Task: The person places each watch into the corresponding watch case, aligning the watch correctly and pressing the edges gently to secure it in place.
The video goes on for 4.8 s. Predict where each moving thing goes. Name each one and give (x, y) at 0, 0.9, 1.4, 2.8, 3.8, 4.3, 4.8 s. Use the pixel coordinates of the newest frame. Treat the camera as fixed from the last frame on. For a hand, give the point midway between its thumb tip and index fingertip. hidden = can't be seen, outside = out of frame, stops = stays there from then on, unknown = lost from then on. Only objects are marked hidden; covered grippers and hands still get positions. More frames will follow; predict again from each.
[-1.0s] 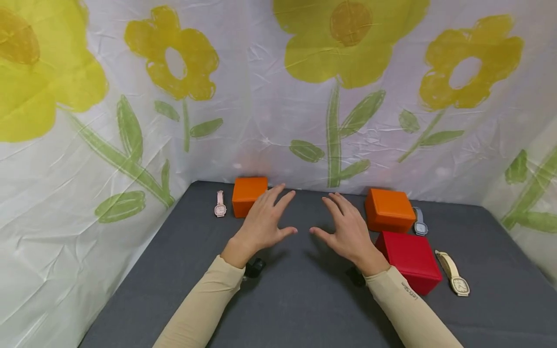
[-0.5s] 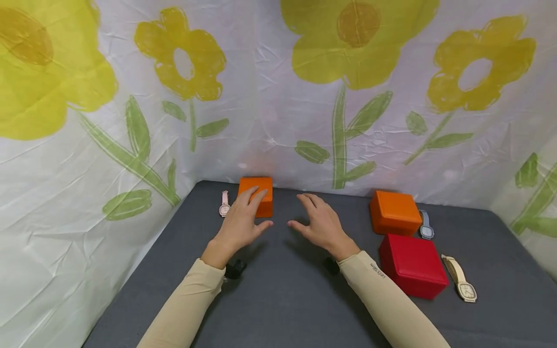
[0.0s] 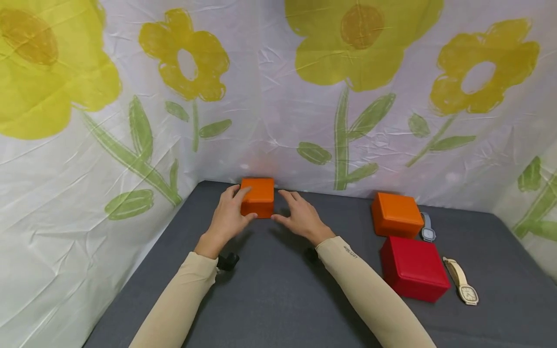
orange watch box: (258, 197) (258, 197) (258, 198) (290, 211) stops
left hand: (249, 201) (245, 199) (244, 198) (276, 213) stops
right hand: (271, 203) (263, 200) (264, 199) (297, 214) (300, 217) (299, 217) (297, 222)

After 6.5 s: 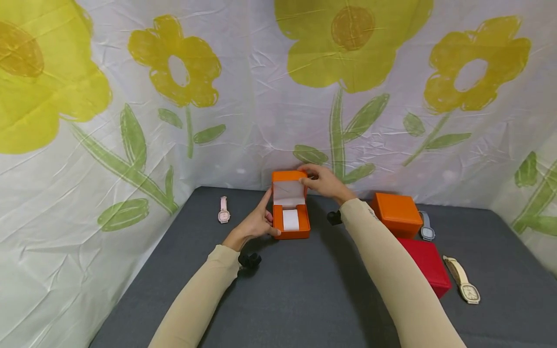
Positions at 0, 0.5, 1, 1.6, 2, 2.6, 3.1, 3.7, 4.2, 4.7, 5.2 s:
pink watch: (224, 214) (224, 214) (224, 214) (224, 214) (224, 214) (225, 215) (226, 215) (239, 213) (266, 213) (280, 219) (283, 223)
left hand: (271, 209) (271, 210) (264, 220) (233, 218) (223, 218) (222, 217) (223, 216) (237, 213) (262, 214) (276, 218) (280, 224)
right hand: (293, 175) (296, 174) (303, 193) (289, 219) (287, 221) (287, 219) (286, 218) (288, 215) (290, 220) (294, 223) (293, 224)

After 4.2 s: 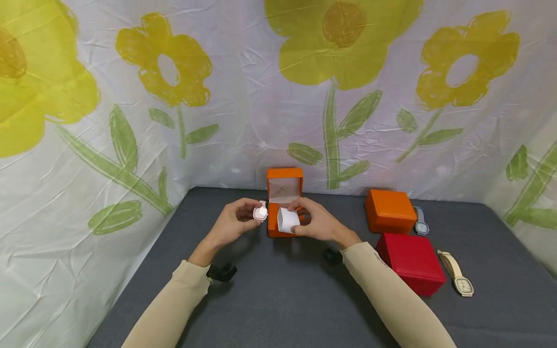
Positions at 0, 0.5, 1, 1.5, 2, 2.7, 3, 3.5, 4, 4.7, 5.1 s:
pink watch: (260, 213) (275, 218) (278, 223) (280, 223) (281, 224) (284, 225) (283, 224) (280, 225) (282, 221) (284, 208) (284, 210)
left hand: (257, 213) (271, 218) (275, 223) (275, 225) (274, 222) (279, 225) (280, 225) (279, 226) (278, 222) (279, 212) (279, 214)
right hand: (285, 219) (289, 222) (288, 223) (286, 223) (289, 221) (283, 224) (283, 224) (281, 230) (282, 226) (284, 212) (283, 214)

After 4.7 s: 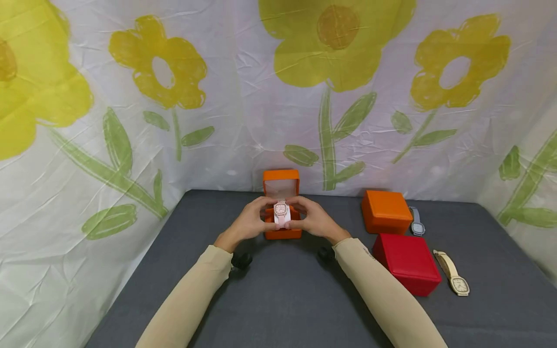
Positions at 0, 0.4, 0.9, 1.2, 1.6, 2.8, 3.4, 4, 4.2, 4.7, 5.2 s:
orange watch box: (282, 202) (282, 202) (282, 202) (282, 202) (282, 206) (282, 211) (282, 214) (282, 216) (282, 216) (282, 216) (272, 213)
left hand: (275, 214) (276, 215) (275, 217) (274, 216) (268, 219) (262, 212) (262, 216) (263, 221) (263, 222) (263, 220) (254, 216)
right hand: (281, 214) (279, 216) (280, 218) (283, 211) (288, 177) (286, 191) (286, 213) (286, 222) (286, 222) (290, 215) (282, 211)

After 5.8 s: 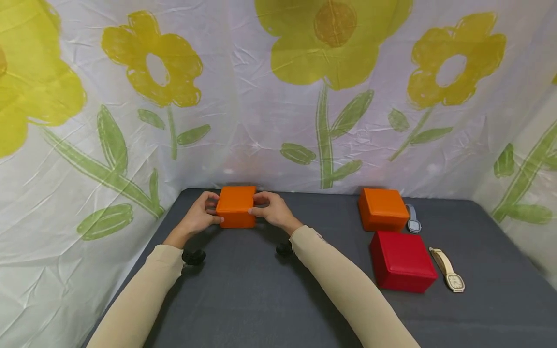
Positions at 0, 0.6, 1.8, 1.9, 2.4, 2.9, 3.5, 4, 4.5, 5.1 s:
red watch box: (404, 261) (404, 261) (404, 261) (404, 261) (404, 261) (404, 261) (422, 267) (414, 265) (386, 258) (343, 249)
left hand: (218, 208) (209, 205) (298, 221) (308, 225) (346, 242) (377, 263) (389, 268) (381, 266) (353, 257) (313, 248)
right hand: (246, 204) (236, 200) (315, 214) (325, 215) (359, 229) (404, 245) (417, 258) (409, 258) (381, 250) (340, 241)

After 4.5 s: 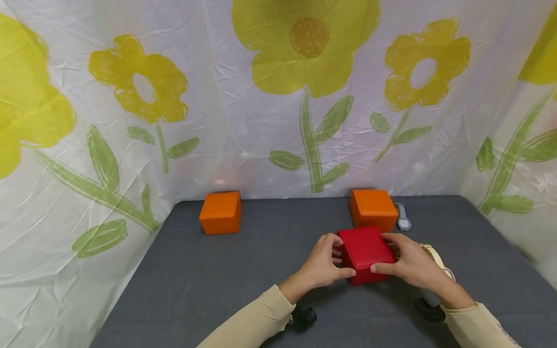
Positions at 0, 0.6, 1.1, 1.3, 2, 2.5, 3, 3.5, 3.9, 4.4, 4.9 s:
red watch box: (366, 254) (326, 248) (307, 245) (307, 245) (306, 241) (304, 240) (305, 240) (305, 238) (307, 236) (307, 232) (307, 231)
left hand: (344, 257) (304, 250) (288, 247) (288, 249) (289, 246) (287, 246) (288, 243) (287, 238) stops
right hand: (370, 248) (330, 243) (311, 241) (315, 243) (315, 243) (313, 250) (318, 248) (317, 232) (315, 213) (313, 198) (313, 198)

